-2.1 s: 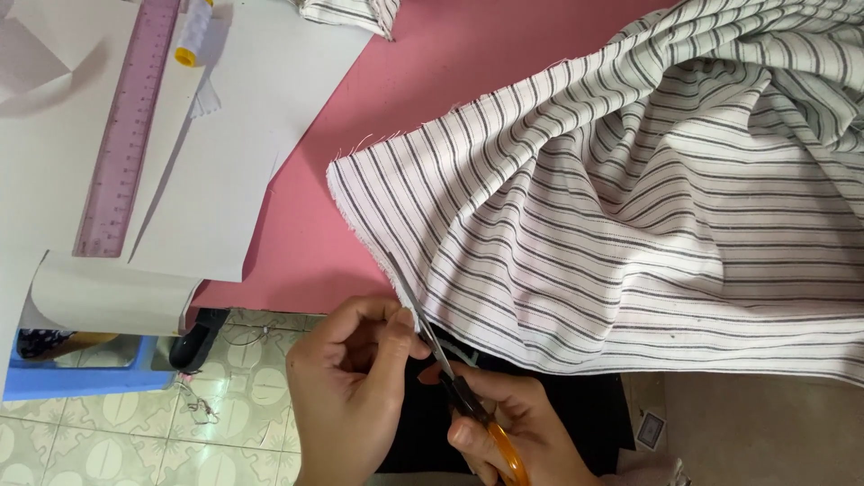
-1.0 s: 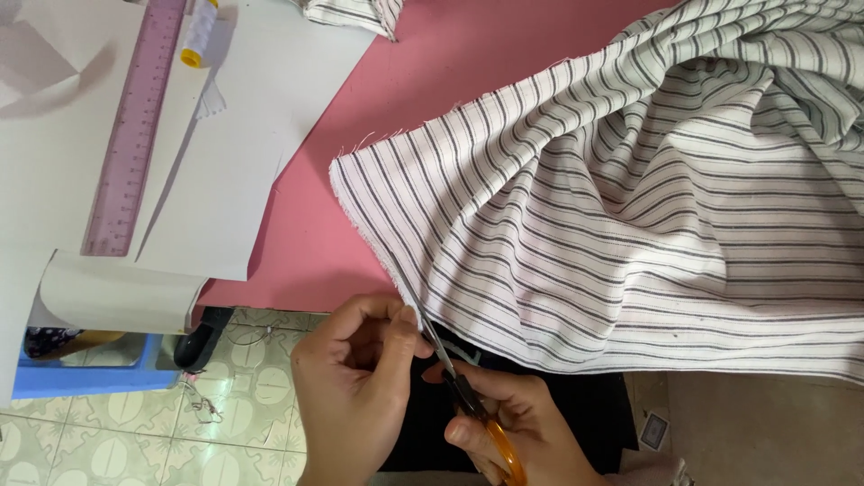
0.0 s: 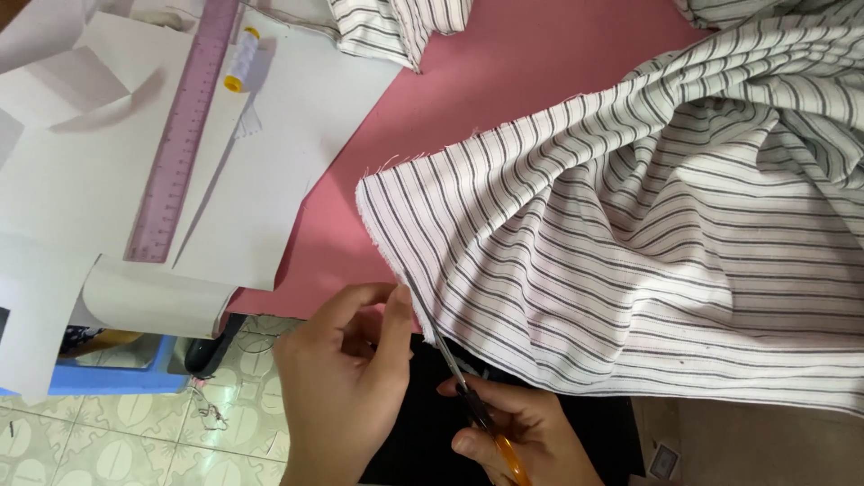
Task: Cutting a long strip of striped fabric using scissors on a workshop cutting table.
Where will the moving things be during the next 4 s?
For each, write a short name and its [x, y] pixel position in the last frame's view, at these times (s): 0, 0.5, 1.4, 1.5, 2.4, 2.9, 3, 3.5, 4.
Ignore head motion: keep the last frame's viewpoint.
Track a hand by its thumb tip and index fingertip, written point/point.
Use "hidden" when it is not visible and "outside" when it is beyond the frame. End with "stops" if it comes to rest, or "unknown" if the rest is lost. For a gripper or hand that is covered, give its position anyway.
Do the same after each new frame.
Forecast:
left hand: [406, 293]/[410, 308] [400, 294]/[409, 314] [413, 317]/[423, 334] [414, 325]/[420, 351] [422, 335]/[425, 353] [379, 311]/[392, 328] [383, 292]/[393, 302] [394, 232]/[406, 251] [372, 227]/[379, 257]
right hand: [454, 434]/[439, 397] [450, 439]/[440, 397] [455, 425]/[435, 379] [456, 424]/[435, 378] [454, 433]/[436, 383] [457, 444]/[444, 389] stops

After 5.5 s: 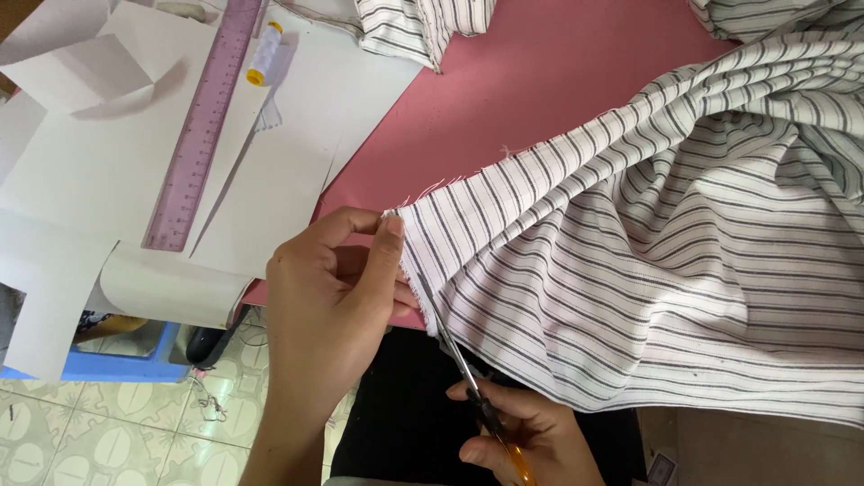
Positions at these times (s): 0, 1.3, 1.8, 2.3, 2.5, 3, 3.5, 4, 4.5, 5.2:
orange-handled scissors: [475, 393] [474, 382] [471, 380] [473, 377] [472, 375] [471, 375] [474, 377] [473, 371] stops
left hand: [398, 225]/[407, 242] [403, 230]/[414, 252] [402, 229]/[411, 252] [404, 232]/[411, 258] [405, 239]/[411, 249] [406, 257]/[403, 249] [410, 273]/[411, 278] stops
right hand: [460, 450]/[457, 388] [460, 437]/[461, 367] [456, 438]/[459, 370] [467, 440]/[467, 368] [465, 436]/[468, 364] [462, 432]/[464, 362] [463, 427]/[464, 360] [462, 422]/[461, 356] stops

